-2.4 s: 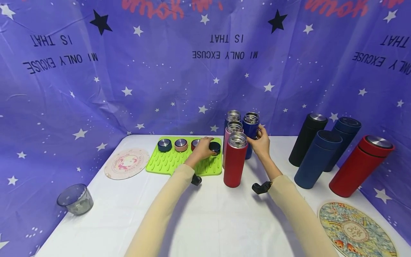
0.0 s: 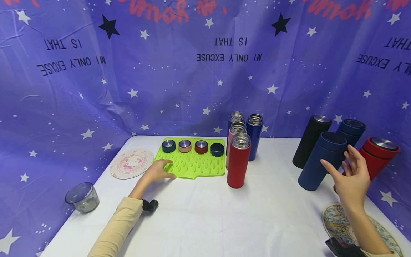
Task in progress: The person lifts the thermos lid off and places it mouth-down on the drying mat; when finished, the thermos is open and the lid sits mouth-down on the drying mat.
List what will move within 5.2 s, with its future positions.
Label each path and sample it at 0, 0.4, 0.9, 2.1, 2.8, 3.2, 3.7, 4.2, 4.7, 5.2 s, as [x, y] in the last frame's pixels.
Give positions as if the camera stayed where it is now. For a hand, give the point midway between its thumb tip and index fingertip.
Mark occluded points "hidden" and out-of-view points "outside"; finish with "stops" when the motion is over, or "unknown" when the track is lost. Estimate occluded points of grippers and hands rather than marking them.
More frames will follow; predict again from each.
matte navy blue thermos body: [318, 166] [318, 165] [318, 165] [286, 182] [251, 178] [243, 170] [238, 172] [242, 174] [243, 176] [244, 171]
matte navy blue thermos lid: [333, 141] [333, 141] [332, 141] [295, 151] [245, 153] [224, 156] [213, 166] [214, 169] [213, 171] [214, 163]
left hand: [172, 170] [172, 169] [172, 169] [197, 156] [217, 155] [218, 159] [217, 169] [216, 172] [216, 175] [217, 165]
right hand: [339, 155] [332, 158] [329, 157] [294, 170] [251, 171] [238, 169] [229, 172] [233, 174] [234, 177] [235, 173]

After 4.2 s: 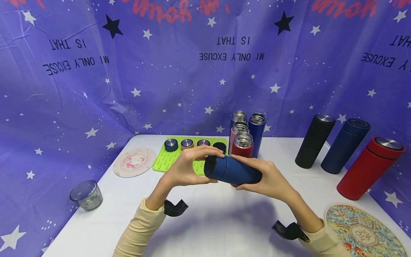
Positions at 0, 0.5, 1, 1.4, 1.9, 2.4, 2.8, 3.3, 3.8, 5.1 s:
matte navy blue thermos lid: [216, 168] [215, 170] [215, 162] [218, 167] [217, 165] [217, 163] [218, 166] [218, 160] [218, 166] [218, 166]
left hand: [218, 171] [218, 174] [219, 164] [221, 169] [219, 168] [220, 165] [220, 169] [219, 161] [220, 169] [218, 168]

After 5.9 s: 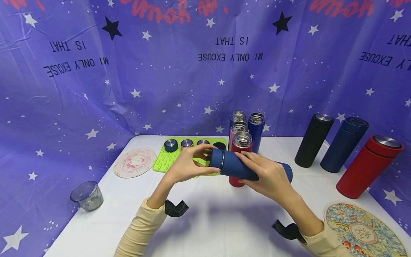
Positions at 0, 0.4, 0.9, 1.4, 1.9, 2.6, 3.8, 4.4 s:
matte navy blue thermos body: [250, 168] [249, 170] [248, 170] [252, 165] [250, 164] [267, 158] [265, 148] [261, 148]
matte navy blue thermos lid: [216, 160] [217, 163] [217, 163] [212, 156] [208, 153] [192, 154] [167, 155] [167, 157]
left hand: [217, 161] [219, 164] [218, 165] [213, 157] [208, 154] [193, 155] [168, 156] [168, 157]
right hand: [238, 170] [238, 171] [239, 173] [243, 166] [246, 165] [267, 152] [268, 140] [264, 141]

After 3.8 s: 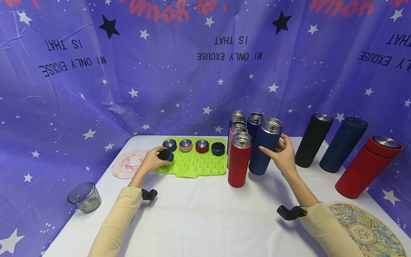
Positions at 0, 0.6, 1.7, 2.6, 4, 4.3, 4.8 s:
black thermos body: [311, 144] [311, 144] [311, 144] [311, 144] [311, 144] [312, 147] [303, 156]
black thermos lid with steel top: [322, 121] [322, 121] [322, 121] [322, 121] [323, 121] [326, 122] [314, 126]
left hand: [167, 156] [167, 157] [179, 164] [180, 173] [180, 172] [181, 168] [190, 160]
right hand: [267, 141] [263, 141] [261, 143] [308, 141] [317, 135] [320, 137] [312, 143]

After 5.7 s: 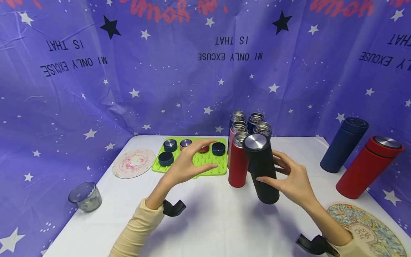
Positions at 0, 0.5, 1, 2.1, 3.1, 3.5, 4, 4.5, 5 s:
black thermos body: [264, 176] [242, 169] [239, 171] [242, 175] [244, 173] [246, 171] [249, 168] stops
black thermos lid with steel top: [257, 146] [219, 157] [213, 165] [211, 167] [214, 166] [213, 164] [214, 158] [214, 163] [215, 159]
left hand: [215, 154] [217, 158] [215, 167] [212, 169] [214, 169] [214, 166] [214, 159] [215, 165] [214, 161]
right hand: [263, 166] [237, 170] [230, 171] [232, 175] [234, 173] [233, 172] [234, 169] stops

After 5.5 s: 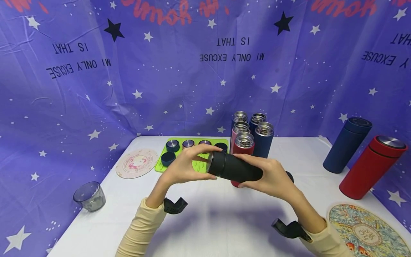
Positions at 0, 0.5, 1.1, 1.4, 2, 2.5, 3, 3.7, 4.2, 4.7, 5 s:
black thermos body: [249, 171] [249, 170] [246, 172] [247, 170] [249, 169] [247, 170] [249, 170] [248, 170] [251, 167] [249, 165] [255, 164]
black thermos lid with steel top: [216, 163] [215, 162] [215, 165] [216, 163] [215, 162] [215, 162] [215, 162] [215, 162] [211, 157] [206, 152] [203, 149]
left hand: [217, 166] [217, 164] [216, 168] [216, 166] [217, 164] [217, 165] [217, 164] [216, 164] [213, 159] [207, 153] [203, 151]
right hand: [237, 172] [236, 171] [236, 173] [236, 172] [237, 170] [237, 171] [238, 171] [237, 171] [239, 167] [243, 164] [248, 158]

